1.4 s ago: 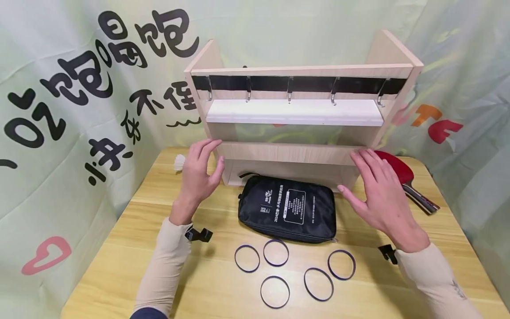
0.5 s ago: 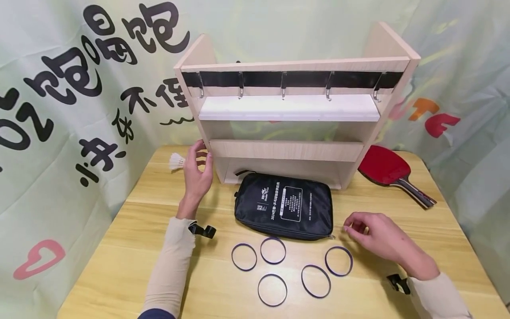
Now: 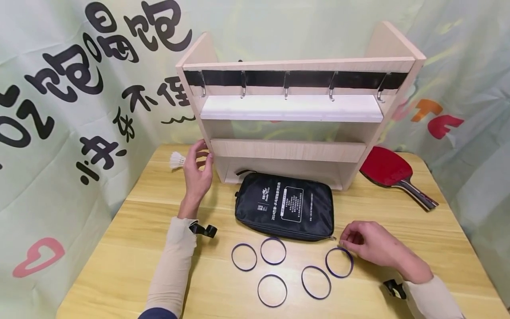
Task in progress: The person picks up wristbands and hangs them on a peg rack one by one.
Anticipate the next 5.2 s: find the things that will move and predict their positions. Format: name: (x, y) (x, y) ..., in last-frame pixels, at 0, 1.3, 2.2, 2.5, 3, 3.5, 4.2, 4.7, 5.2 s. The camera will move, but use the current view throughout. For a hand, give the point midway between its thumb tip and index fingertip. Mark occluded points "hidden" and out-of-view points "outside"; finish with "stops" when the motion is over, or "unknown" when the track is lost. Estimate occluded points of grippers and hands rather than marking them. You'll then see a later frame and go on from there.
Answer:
blue silicone wristband: (339, 262) (343, 261) (345, 203) (355, 178) (380, 126) (386, 107) (376, 117) stops
right hand: (347, 247) (354, 251) (366, 201) (377, 173) (408, 122) (414, 103) (396, 127) (382, 134) (383, 136)

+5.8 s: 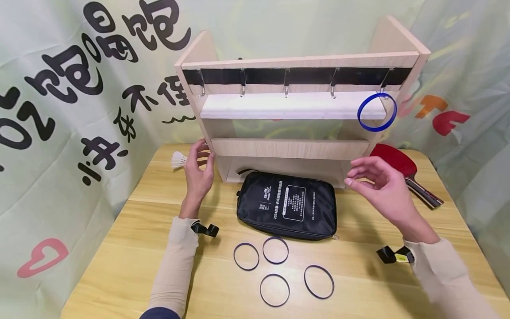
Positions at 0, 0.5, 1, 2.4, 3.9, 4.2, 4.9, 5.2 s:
blue silicone wristband: (319, 282) (319, 282) (319, 282) (308, 280) (307, 176) (315, 155) (329, 111) (334, 107)
right hand: (354, 175) (325, 219) (315, 258) (320, 273) (324, 179) (331, 159) (343, 121) (345, 118)

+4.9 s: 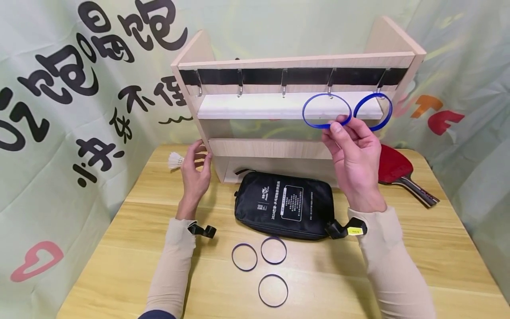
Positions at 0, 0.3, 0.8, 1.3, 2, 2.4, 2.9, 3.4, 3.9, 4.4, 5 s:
right hand: (340, 121) (342, 118) (340, 122) (337, 120) (325, 133) (312, 151) (291, 192) (288, 231) (289, 254) (289, 255) (292, 265)

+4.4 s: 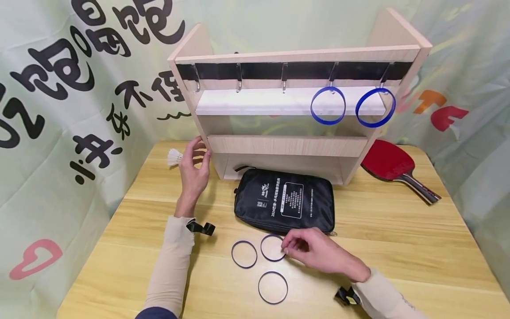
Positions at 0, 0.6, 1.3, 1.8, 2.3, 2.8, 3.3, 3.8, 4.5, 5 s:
blue silicone wristband: (273, 247) (278, 250) (285, 258) (283, 259) (282, 260) (278, 230) (278, 198) (275, 163) (280, 120) (285, 102)
right hand: (289, 253) (291, 263) (301, 261) (299, 262) (297, 259) (297, 232) (297, 202) (294, 171) (297, 133) (299, 117)

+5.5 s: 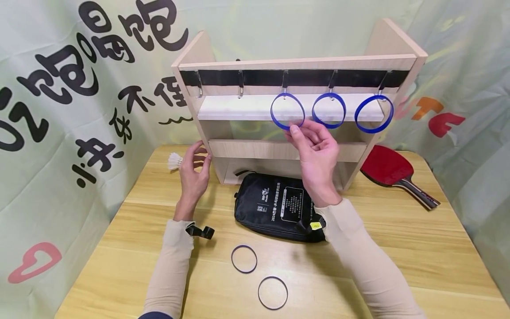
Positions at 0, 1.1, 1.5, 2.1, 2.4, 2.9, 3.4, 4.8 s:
right hand: (299, 126) (275, 169) (253, 218) (241, 246) (243, 250) (243, 254) (248, 256) (249, 257)

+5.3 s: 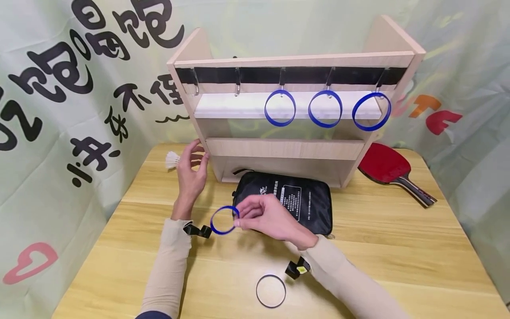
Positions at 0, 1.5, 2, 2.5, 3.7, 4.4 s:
blue silicone wristband: (225, 220) (226, 118) (233, 106) (239, 106) (241, 113) (239, 109)
right hand: (239, 221) (243, 128) (246, 118) (251, 117) (251, 132) (247, 133)

